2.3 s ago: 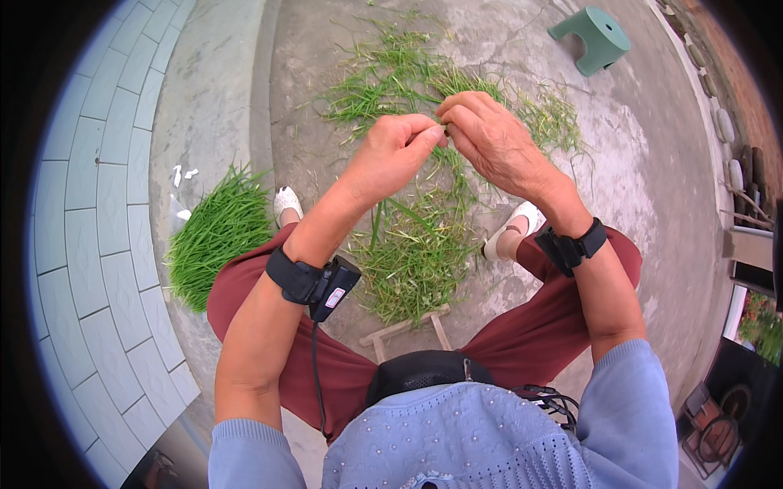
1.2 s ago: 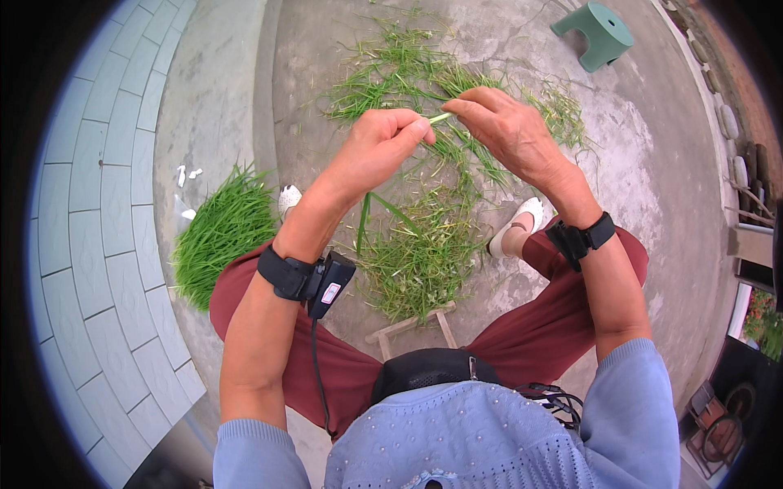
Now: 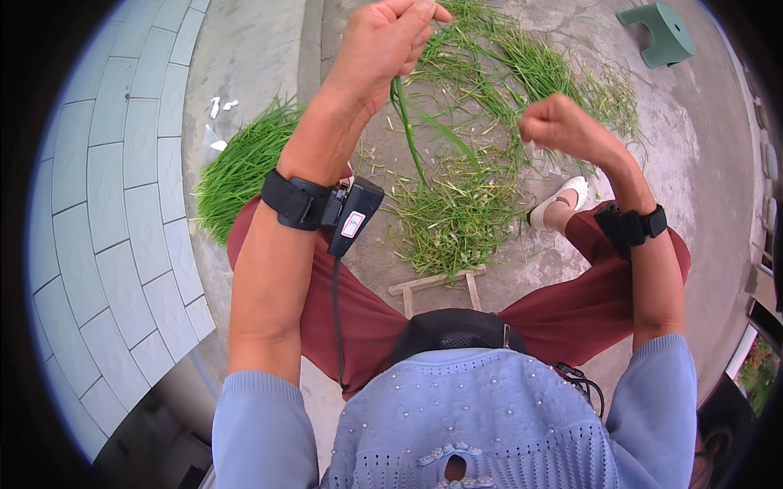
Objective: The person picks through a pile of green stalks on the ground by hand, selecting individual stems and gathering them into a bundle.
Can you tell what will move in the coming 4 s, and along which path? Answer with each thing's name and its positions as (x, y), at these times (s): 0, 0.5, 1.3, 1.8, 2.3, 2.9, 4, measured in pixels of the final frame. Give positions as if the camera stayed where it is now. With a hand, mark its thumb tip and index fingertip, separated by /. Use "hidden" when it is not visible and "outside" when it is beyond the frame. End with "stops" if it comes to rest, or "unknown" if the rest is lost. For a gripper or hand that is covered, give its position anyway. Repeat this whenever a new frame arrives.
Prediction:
bundle of green stalks: (399, 98) (463, 56) (437, 74) (420, 86) (401, 57) (386, 63) (329, 81)
left hand: (430, 5)/(444, 22) outside/(461, 5) unknown
right hand: (531, 129)/(539, 144) (501, 185)/(498, 178) (444, 150)/(456, 156) (462, 151)/(444, 154) (492, 210)/(502, 210) (509, 192)/(519, 191) (454, 147)/(459, 150)

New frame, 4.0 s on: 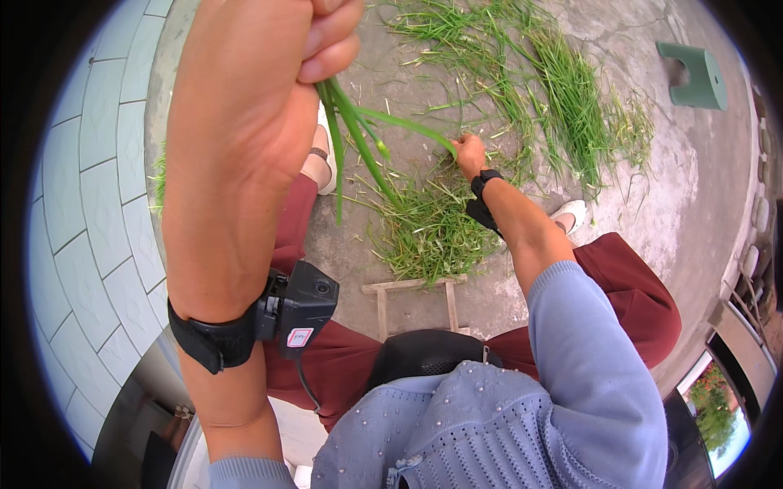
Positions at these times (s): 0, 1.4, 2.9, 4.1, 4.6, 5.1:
bundle of green stalks: (338, 98) (491, 122) (484, 64) (397, 130) (364, 153) (398, 116)
single green stalk: hidden hidden hidden hidden (502, 111) (533, 75)
left hand: outside (581, 108)/(554, 102) outside outside outside/(412, 10) outside
right hand: (454, 142)/(459, 145) (612, 159)/(596, 151) (520, 209)/(517, 208) (506, 91)/(509, 91) (500, 113)/(504, 105) (530, 67)/(533, 74)

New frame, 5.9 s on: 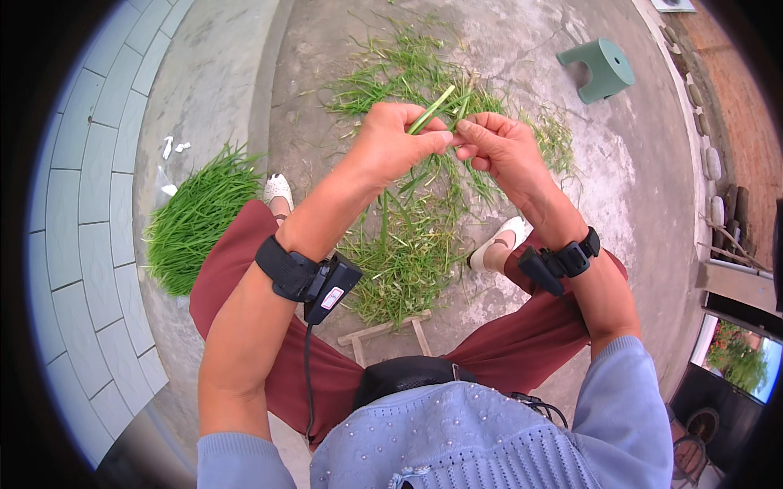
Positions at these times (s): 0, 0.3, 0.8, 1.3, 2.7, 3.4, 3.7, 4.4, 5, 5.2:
bundle of green stalks: (398, 153) (405, 161) (395, 170) (410, 166) (414, 173) (388, 159) (384, 150) (385, 150) (364, 119) (370, 121)
single green stalk: (453, 132) (461, 136) (444, 142) (457, 136) (457, 153) (426, 129) (420, 114) (415, 107) hidden hidden
left hand: (450, 135)/(444, 132) (455, 143)/(451, 146) (436, 146)/(433, 152) (455, 150)/(451, 154) (462, 160)/(459, 171) (429, 110)/(434, 117) (418, 93)/(422, 100) (406, 82)/(413, 85) (364, 53)/(378, 56) (381, 63)/(395, 68)
right hand: (466, 121)/(459, 129) (476, 125)/(466, 130) (504, 115)/(497, 124) (466, 130)/(466, 152) (469, 142)/(472, 161) (498, 179)/(507, 191) (481, 197)/(489, 209) (435, 199)/(419, 205) (453, 208)/(462, 209) (450, 185)/(451, 188)

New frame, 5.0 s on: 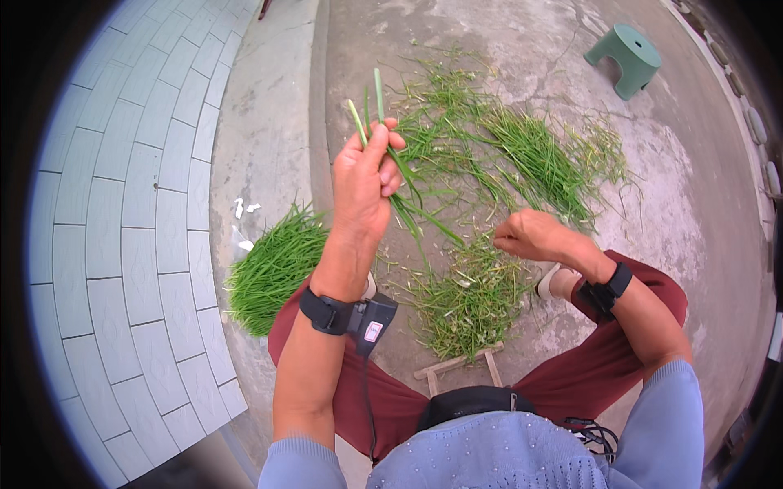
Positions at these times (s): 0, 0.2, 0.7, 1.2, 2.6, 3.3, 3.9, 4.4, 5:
bundle of green stalks: (394, 183) (399, 184) (457, 217) (390, 205) (405, 183) (456, 209) (454, 214) (442, 208) (481, 198)
single green stalk: hidden hidden hidden (509, 187) (494, 87) (494, 174) (489, 179) (472, 163) hidden
left hand: (378, 126)/(392, 123) (394, 131)/(410, 131) (486, 181)/(495, 190) (383, 140)/(398, 144) (408, 117)/(422, 121) (498, 176)/(496, 186) (489, 170)/(489, 180) (471, 156)/(469, 164) (492, 163)/(492, 177)
right hand: (501, 245)/(510, 244) (491, 225)/(495, 227) (503, 145)/(491, 151) (511, 209)/(516, 215) (542, 76)/(537, 74) (518, 149)/(505, 158) (516, 154)/(511, 157) (541, 152)/(539, 154) (535, 166)/(523, 154)

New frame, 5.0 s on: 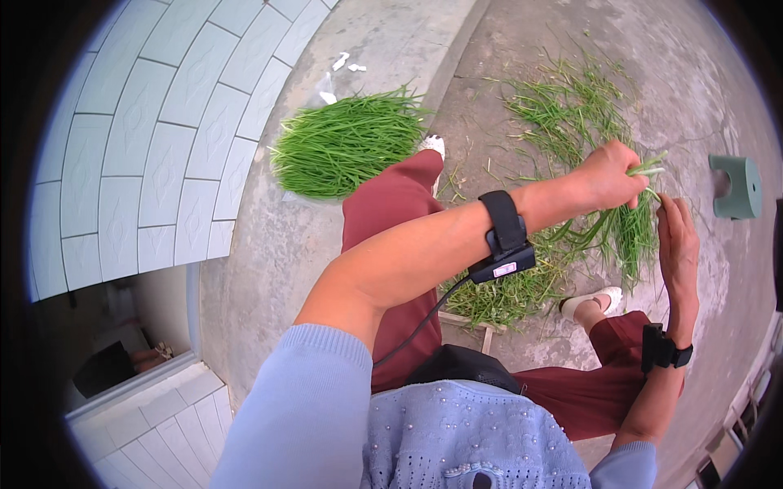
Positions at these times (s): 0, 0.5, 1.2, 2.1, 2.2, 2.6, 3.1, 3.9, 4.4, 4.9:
bundle of green stalks: (612, 202) (626, 211) (585, 172) (579, 141) (580, 141) (576, 139) (574, 137) (581, 147) (571, 125) (561, 106)
left hand: (643, 184)/(634, 194) (660, 197)/(648, 200) (632, 153)/(628, 165) (615, 92)/(616, 106) (613, 92)/(615, 106) (601, 85)/(603, 104) (596, 85)/(601, 96) (600, 97)/(603, 108) (585, 72)/(591, 82) (571, 54)/(577, 68)
right hand: (663, 212)/(662, 196) (681, 202)/(675, 197) (701, 191)/(690, 192) (633, 210)/(631, 230) (633, 209)/(631, 221) (602, 238)/(601, 238) (568, 243)/(563, 233) (587, 220)/(575, 214) (560, 263)/(557, 269) (570, 278)/(566, 283)

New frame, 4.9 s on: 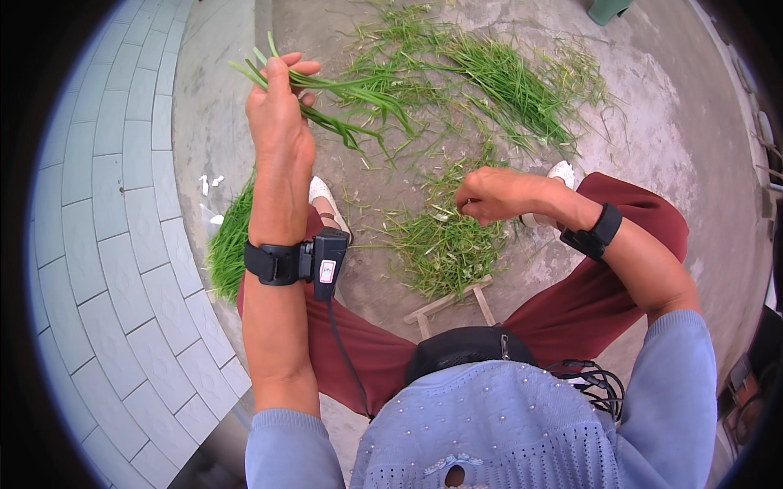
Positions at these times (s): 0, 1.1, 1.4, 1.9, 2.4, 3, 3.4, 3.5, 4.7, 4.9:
bundle of green stalks: (312, 100) (278, 119) (274, 118) (282, 129) (288, 162) (316, 145) (352, 103) (354, 102) (376, 119) (386, 125)
single green stalk: hidden hidden hidden hidden hidden (504, 67) (468, 47) (458, 73) (438, 108) (445, 118)
left hand: (274, 60)/(296, 58) (228, 66)/(237, 64) (224, 67)/(233, 65) (243, 72)/(251, 73) (262, 111)/(275, 108) (295, 81)/(313, 84) (349, 44)/(365, 48) (352, 38)/(370, 40) (408, 58)/(405, 61) (412, 60)/(414, 65)
right hand: (472, 210)/(475, 215) (473, 218)/(471, 215) (472, 218)/(476, 213) (502, 186)/(506, 191) (483, 110)/(485, 108) (496, 60)/(498, 64) (472, 26)/(468, 32) (459, 50)/(454, 58) (424, 90)/(426, 103) (423, 89)/(422, 109)

